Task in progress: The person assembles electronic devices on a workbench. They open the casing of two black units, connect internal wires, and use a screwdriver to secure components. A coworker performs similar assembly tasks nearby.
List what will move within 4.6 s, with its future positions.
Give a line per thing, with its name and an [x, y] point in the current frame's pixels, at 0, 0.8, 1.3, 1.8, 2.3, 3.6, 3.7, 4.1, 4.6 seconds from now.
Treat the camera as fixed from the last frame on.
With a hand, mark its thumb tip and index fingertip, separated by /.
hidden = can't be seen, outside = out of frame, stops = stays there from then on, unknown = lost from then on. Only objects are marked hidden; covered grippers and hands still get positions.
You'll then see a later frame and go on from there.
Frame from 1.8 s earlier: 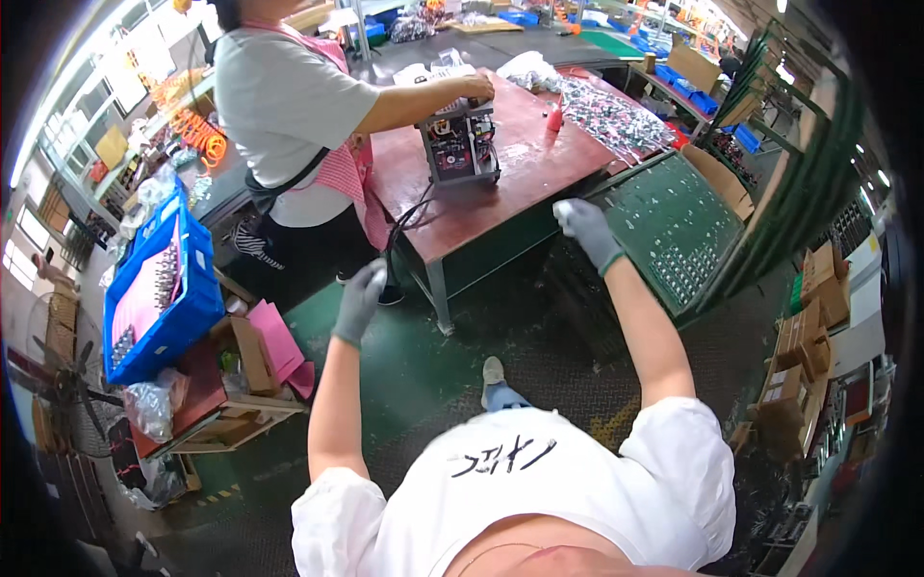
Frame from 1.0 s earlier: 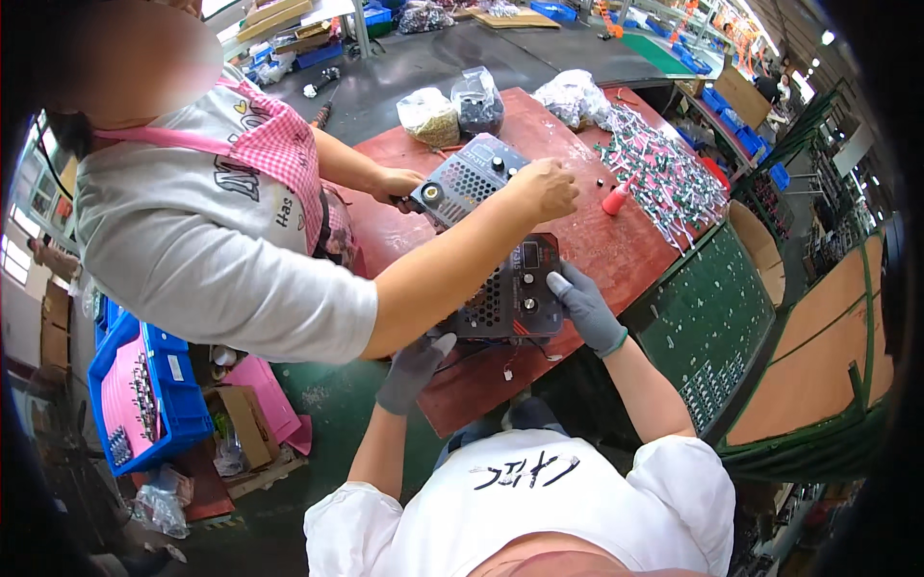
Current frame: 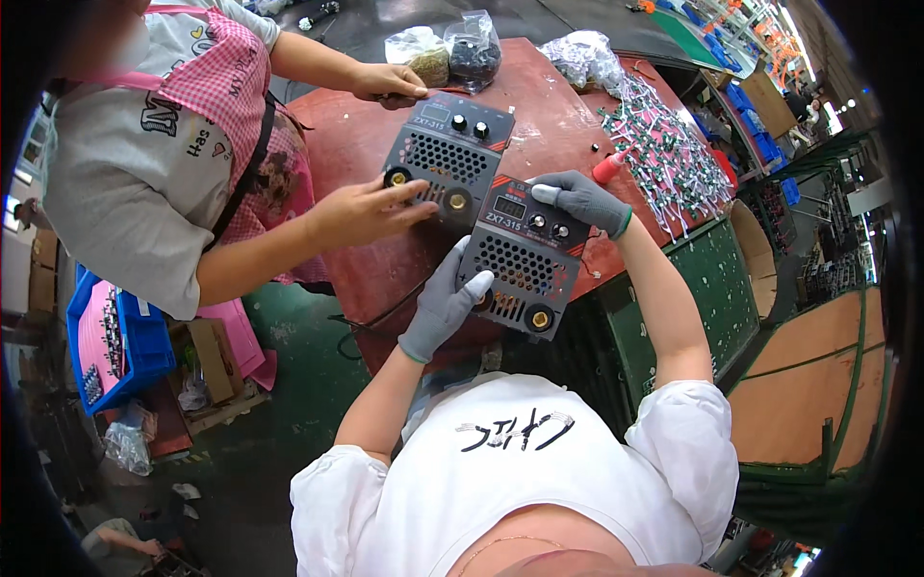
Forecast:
left hand: [490, 276]/[478, 240] [503, 280]/[507, 271] [511, 284]/[513, 270] [511, 284]/[514, 275] [500, 283]/[506, 273] [503, 283]/[509, 271] [504, 281]/[509, 270] [508, 278]/[511, 268] [512, 285]/[515, 271]
right hand: [534, 193]/[522, 193] [489, 161]/[490, 139] [454, 153]/[442, 139] [452, 158]/[453, 132] [471, 154]/[452, 143] [445, 150]/[454, 110] [446, 148]/[455, 108] [452, 154]/[452, 129] [485, 147]/[482, 126]

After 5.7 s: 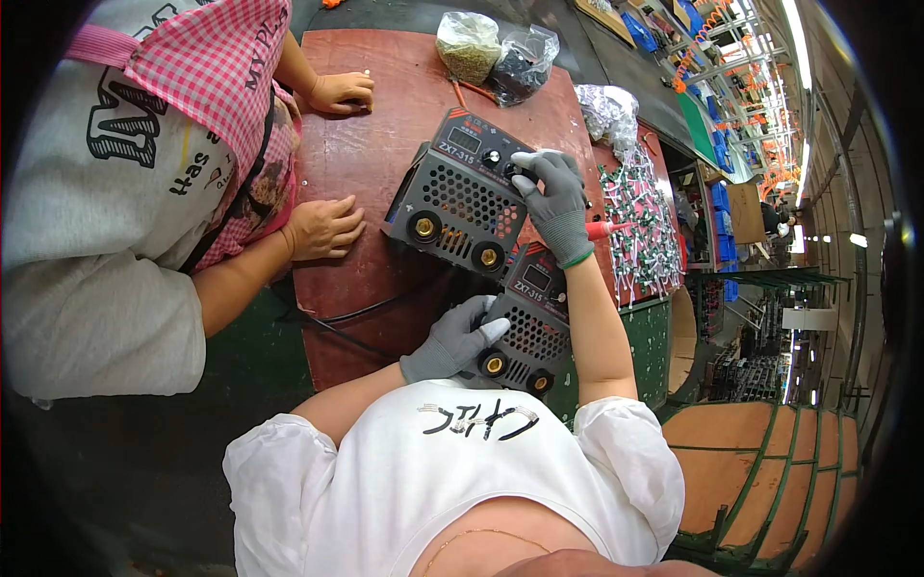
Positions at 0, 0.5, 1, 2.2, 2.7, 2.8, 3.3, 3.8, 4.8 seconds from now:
left hand: [502, 326]/[502, 310] [500, 325]/[501, 308] [497, 321]/[500, 306] [491, 315]/[495, 304] [497, 309]/[502, 297] [497, 309]/[502, 298] [495, 316]/[500, 307] [491, 318]/[496, 305] [477, 316]/[480, 301]
right hand: [520, 179]/[519, 159] [539, 183]/[527, 163] [542, 190]/[527, 171] [616, 144]/[624, 118] [507, 169]/[525, 137] [507, 163]/[525, 133] [508, 178]/[513, 158] [605, 217]/[610, 195] [558, 322]/[570, 309]

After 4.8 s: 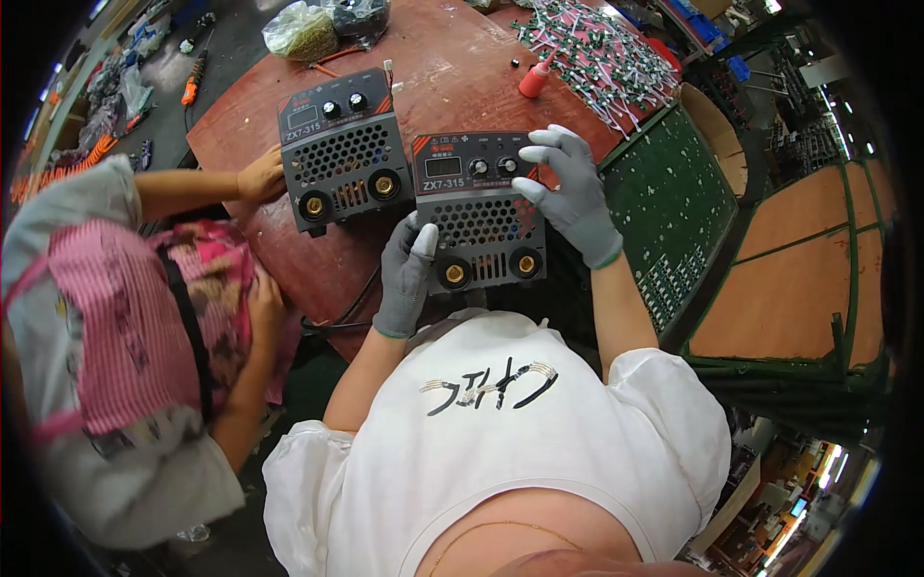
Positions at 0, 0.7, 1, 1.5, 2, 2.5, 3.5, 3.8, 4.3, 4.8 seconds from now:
right hand: [527, 179]/[528, 157] [509, 180]/[505, 159] [503, 193]/[512, 168] [534, 189]/[516, 172] [500, 177]/[512, 143] [516, 176]/[504, 163] [478, 213]/[480, 169] [480, 209]/[485, 170] [495, 153]/[506, 108] [473, 178]/[477, 126]

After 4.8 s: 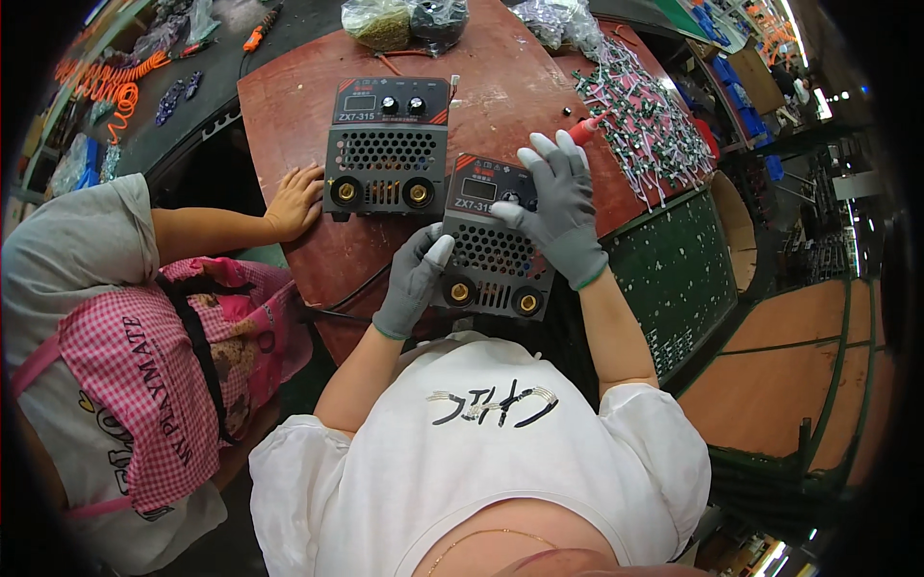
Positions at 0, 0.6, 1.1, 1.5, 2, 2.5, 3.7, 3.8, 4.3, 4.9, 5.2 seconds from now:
black ZX7-315 welder unit: [498, 239] [497, 243] [483, 227] [452, 227] [468, 235] [488, 169] [505, 135] stops
black ZX7-315 welder unit: [387, 149] [387, 149] [387, 149] [387, 149] [369, 146] [346, 158] [307, 135] [310, 140] [329, 177] stops
left hand: [445, 240]/[452, 227] [446, 242]/[454, 229] [432, 222]/[442, 214] [418, 218]/[411, 207] [395, 109]/[383, 79] [363, 141]/[343, 117] [305, 105]/[295, 79] [304, 126]/[291, 93] [353, 244]/[339, 218] [451, 257]/[437, 239] [442, 237]/[440, 234]
right hand: [509, 202]/[528, 155] [532, 208]/[520, 186] [580, 162]/[586, 138] [473, 181]/[467, 184] [491, 182]/[484, 190] [515, 144]/[517, 147] [345, 293]/[335, 284] [425, 300]/[420, 296] [458, 311]/[440, 302] [519, 159]/[521, 147] [524, 139]/[528, 130]

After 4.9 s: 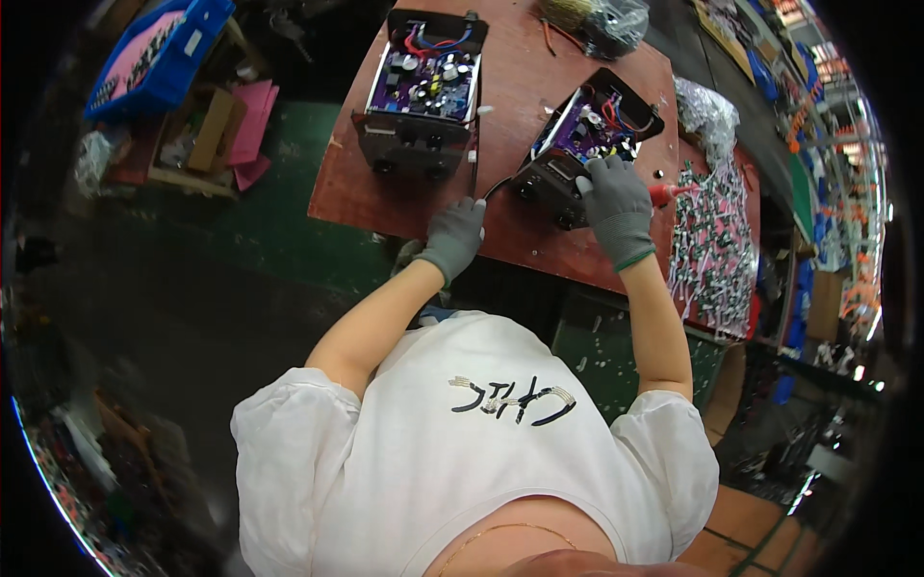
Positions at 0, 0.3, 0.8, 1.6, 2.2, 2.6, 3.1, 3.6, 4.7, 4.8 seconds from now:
black ZX7-315 welder unit: [585, 149] [584, 150] [586, 147] [599, 151] [600, 141] [594, 134] [591, 174] [601, 187] [591, 152] [582, 157]
left hand: [478, 227]/[478, 205] [484, 207]/[484, 205] [554, 326]/[562, 323] [541, 199]/[549, 171] [571, 187]/[566, 174] [572, 170]/[568, 166] [557, 191]/[533, 159] [577, 210]/[550, 149] [572, 80]/[587, 66] [572, 79]/[584, 66]
right hand: [583, 180]/[592, 171] [598, 165]/[606, 160] [593, 170]/[601, 166] [637, 201]/[643, 187] [638, 101]/[630, 91] [616, 106]/[626, 104] [641, 144]/[638, 142] [660, 190]/[660, 201] [645, 233]/[639, 216] [651, 210]/[642, 194]

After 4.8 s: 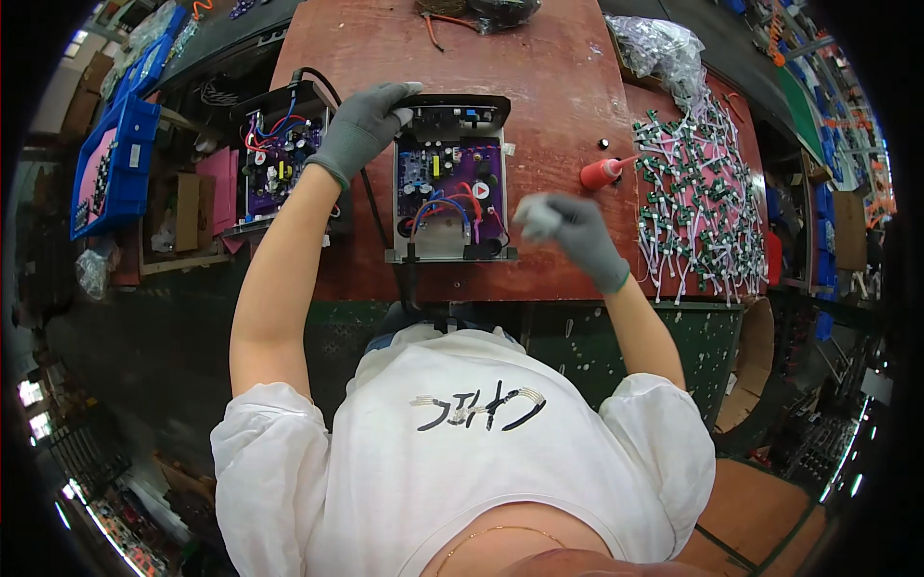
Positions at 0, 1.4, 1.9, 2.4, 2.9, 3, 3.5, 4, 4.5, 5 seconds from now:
right hand: [526, 230]/[517, 211] [502, 132]/[498, 144] [498, 135]/[492, 148] [495, 131]/[489, 137] [495, 138]/[494, 122] [502, 140]/[500, 121] [495, 138]/[505, 126] [509, 131]/[496, 125] [480, 146]/[478, 140] [505, 144]/[501, 135]

